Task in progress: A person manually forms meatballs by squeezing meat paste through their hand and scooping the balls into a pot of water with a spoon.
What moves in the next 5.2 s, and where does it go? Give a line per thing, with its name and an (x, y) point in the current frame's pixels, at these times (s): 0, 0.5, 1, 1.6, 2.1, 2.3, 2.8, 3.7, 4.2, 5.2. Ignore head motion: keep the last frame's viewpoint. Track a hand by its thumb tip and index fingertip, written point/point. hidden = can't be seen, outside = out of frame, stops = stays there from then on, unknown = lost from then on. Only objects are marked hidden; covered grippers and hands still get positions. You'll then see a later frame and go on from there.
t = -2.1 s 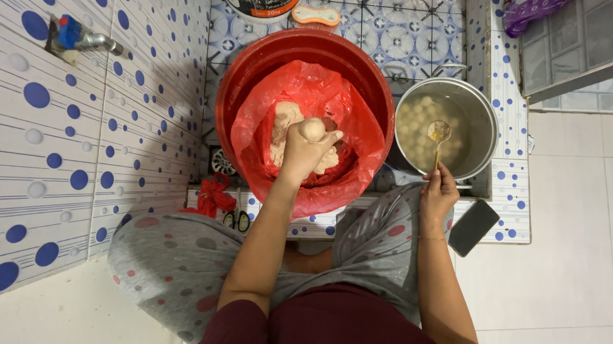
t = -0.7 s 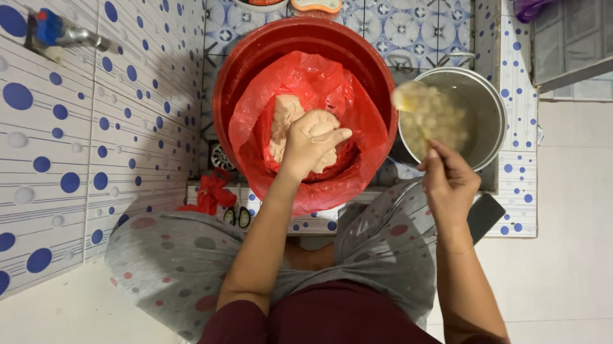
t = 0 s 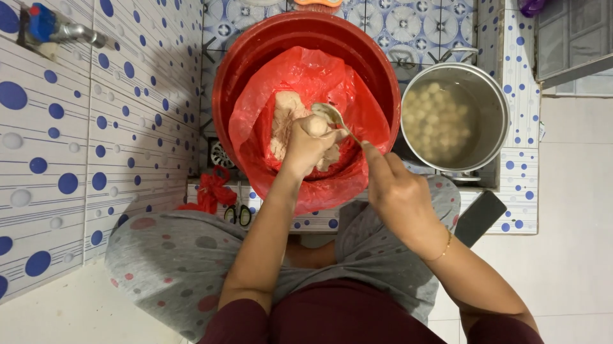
gold metal spoon: (343, 125) (356, 144) (460, 124) (403, 120) (350, 159) (352, 153) (389, 147) (409, 132) stops
handful of beige meat paste: (319, 143) (308, 133) (306, 132) (308, 131) (324, 127) (324, 129) (297, 126) (312, 130) (320, 135) (323, 137)
beige meatball: (316, 125) (344, 132) (453, 120) hidden hidden hidden hidden hidden hidden hidden
left hand: (347, 127)/(333, 134) (320, 133)/(320, 135) (321, 128)/(314, 131) (325, 119)/(315, 126) (355, 134)/(347, 111) (360, 131)/(350, 119) (319, 114)/(303, 115) (334, 126)/(323, 120) (336, 121)/(333, 122) (348, 124)/(341, 120)
right hand: (381, 163)/(364, 146) (386, 167)/(377, 162) (474, 139)/(469, 135) (427, 145)/(421, 153) (368, 172)/(359, 166) (370, 168)/(360, 161) (408, 170)/(402, 163) (414, 160)/(412, 150) stops

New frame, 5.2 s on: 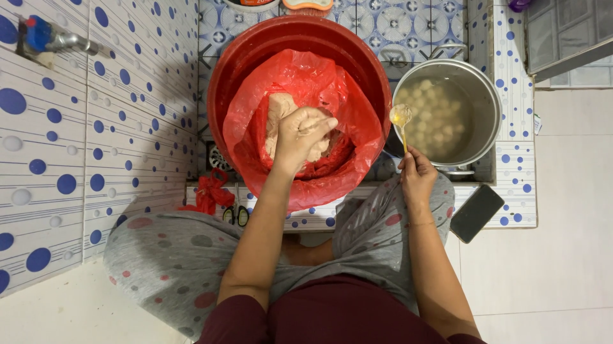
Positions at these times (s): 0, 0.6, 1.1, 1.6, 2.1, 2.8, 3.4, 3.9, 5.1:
gold metal spoon: (402, 128) (402, 128) (403, 127) (406, 124) (356, 118) (335, 136) (455, 120) (471, 115) (343, 157)
beige meatball: hidden (307, 117) (313, 121) (315, 119) (317, 124) (319, 132) (447, 110) hidden hidden
left hand: (335, 119)/(329, 115) (340, 129)/(321, 129) (340, 126)/(332, 112) (330, 119)/(326, 124) (343, 130)/(335, 120) (318, 129)/(321, 136) (315, 133)/(310, 132) (316, 134)/(312, 138) (337, 126)/(334, 120)
right hand: (409, 154)/(406, 145) (409, 153)/(406, 145) (409, 153)/(406, 145) (413, 153)/(411, 144) (385, 152)/(376, 140) (358, 163)/(348, 154) (467, 137)/(463, 133) (479, 133)/(474, 127) (370, 173)/(358, 168)

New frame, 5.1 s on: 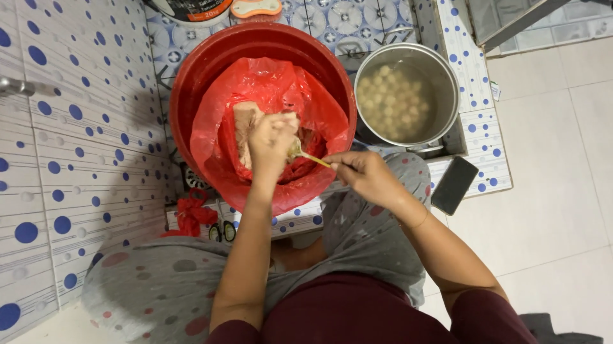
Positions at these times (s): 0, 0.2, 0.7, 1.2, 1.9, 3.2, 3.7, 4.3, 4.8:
gold metal spoon: (306, 156) (314, 151) (368, 119) stops
handful of beige meat paste: (280, 133) (255, 134) (250, 129) (255, 135) (262, 135) (269, 138) (266, 141) (272, 145) (272, 139)
left hand: (295, 126)/(291, 121) (251, 112)/(247, 117) (271, 116)/(246, 131) (256, 117)/(257, 124) (278, 119)/(272, 127) (295, 131)/(285, 120) (269, 120)/(281, 136) (292, 135)/(284, 141) (292, 128)/(288, 127)
right hand: (335, 167)/(324, 163) (346, 164)/(337, 158) (381, 146)/(377, 138) (377, 140)/(374, 132) stops

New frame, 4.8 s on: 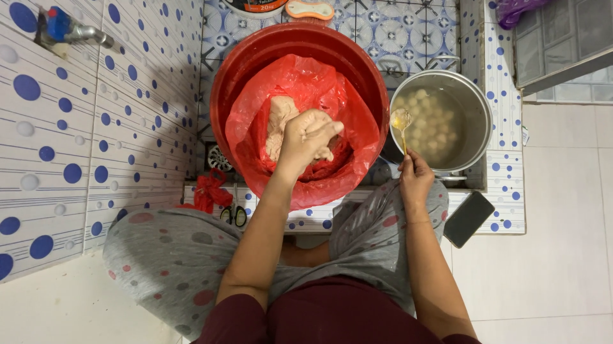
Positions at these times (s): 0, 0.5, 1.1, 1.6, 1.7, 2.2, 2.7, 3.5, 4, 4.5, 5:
gold metal spoon: (402, 131) (401, 121) (358, 123) (339, 128) (340, 133) (362, 152) (462, 131) (435, 121) (340, 163) (333, 160) (345, 157)
handful of beige meat paste: (315, 132) (318, 138) (320, 137) (318, 146) (318, 147) (308, 140) (307, 139) (314, 137) (317, 145) (313, 141) (312, 134)
beige meatball: (315, 124) (318, 126) (324, 127) (316, 129) (319, 129) (351, 141) (454, 123) hidden hidden hidden hidden
left hand: (337, 125)/(332, 124) (341, 130)/(331, 137) (349, 134)/(337, 125) (350, 135)/(339, 135) (344, 135)/(337, 137) (318, 141)/(319, 144) (317, 142)/(314, 144) (330, 136)/(326, 141) (335, 121)/(315, 127) (315, 113)/(312, 115) (290, 105)/(312, 115)
right hand: (410, 155)/(408, 148) (412, 153)/(409, 143) (385, 158)/(376, 145) (373, 164)/(360, 148) (371, 168)/(358, 152) (392, 171)/(382, 168) (471, 145)/(467, 142) (452, 143)/(447, 139) (357, 185)/(350, 177) (349, 186)/(341, 173) (367, 186)/(354, 171)

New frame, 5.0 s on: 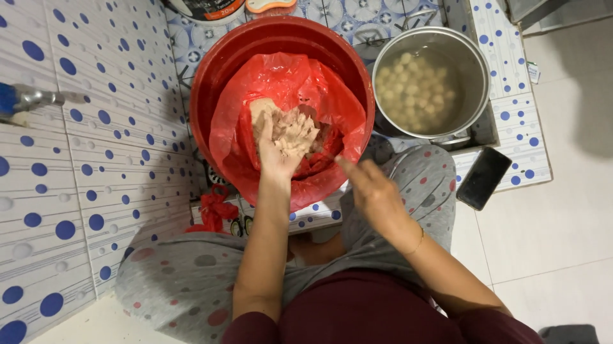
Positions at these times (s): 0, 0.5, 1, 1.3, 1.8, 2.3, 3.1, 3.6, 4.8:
gold metal spoon: (324, 153) (320, 148) (353, 120) (374, 122) (383, 114) stops
handful of beige meat paste: (292, 134) (299, 137) (279, 140) (279, 133) (284, 134) (292, 135) (294, 132) (293, 134) (301, 134)
left hand: (261, 111)/(288, 114) (279, 119)/(292, 127) (271, 118)/(275, 121) (302, 116)/(282, 125) (288, 113)/(291, 126) (319, 131)/(306, 133) (324, 132)/(313, 125) (306, 128)/(309, 140) (330, 133)/(316, 126)
right hand: (353, 177)/(336, 165) (349, 170)/(334, 158) (380, 149)/(371, 136) (395, 143)/(390, 136) (396, 139)/(393, 130) stops

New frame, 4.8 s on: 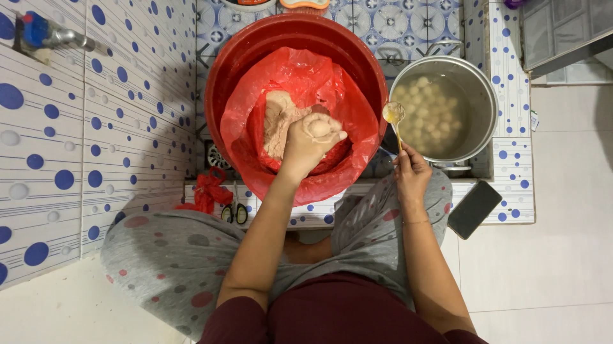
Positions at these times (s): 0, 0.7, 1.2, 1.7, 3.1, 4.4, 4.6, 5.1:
gold metal spoon: (396, 125) (397, 125) (398, 124) (375, 120) (429, 119) (427, 106) (424, 105) (429, 106)
handful of beige meat paste: (319, 131) (320, 127) (317, 133) (321, 132) (301, 137) (309, 128) (310, 129) (311, 142)
beige meatball: (319, 127) (321, 126) (321, 124) (324, 131) (418, 110) hidden hidden hidden
left hand: (348, 136)/(335, 126) (352, 137)/(340, 118) (352, 137)/(333, 135) (352, 140)/(341, 120) (310, 138)/(310, 138) (317, 141)/(315, 140) (319, 146)/(315, 143) (326, 160)/(319, 154)
right hand: (403, 152)/(401, 142) (403, 151)/(401, 142) (403, 151)/(402, 142) (399, 157)/(392, 143) (440, 132)/(437, 128) (430, 133)/(428, 124) stops

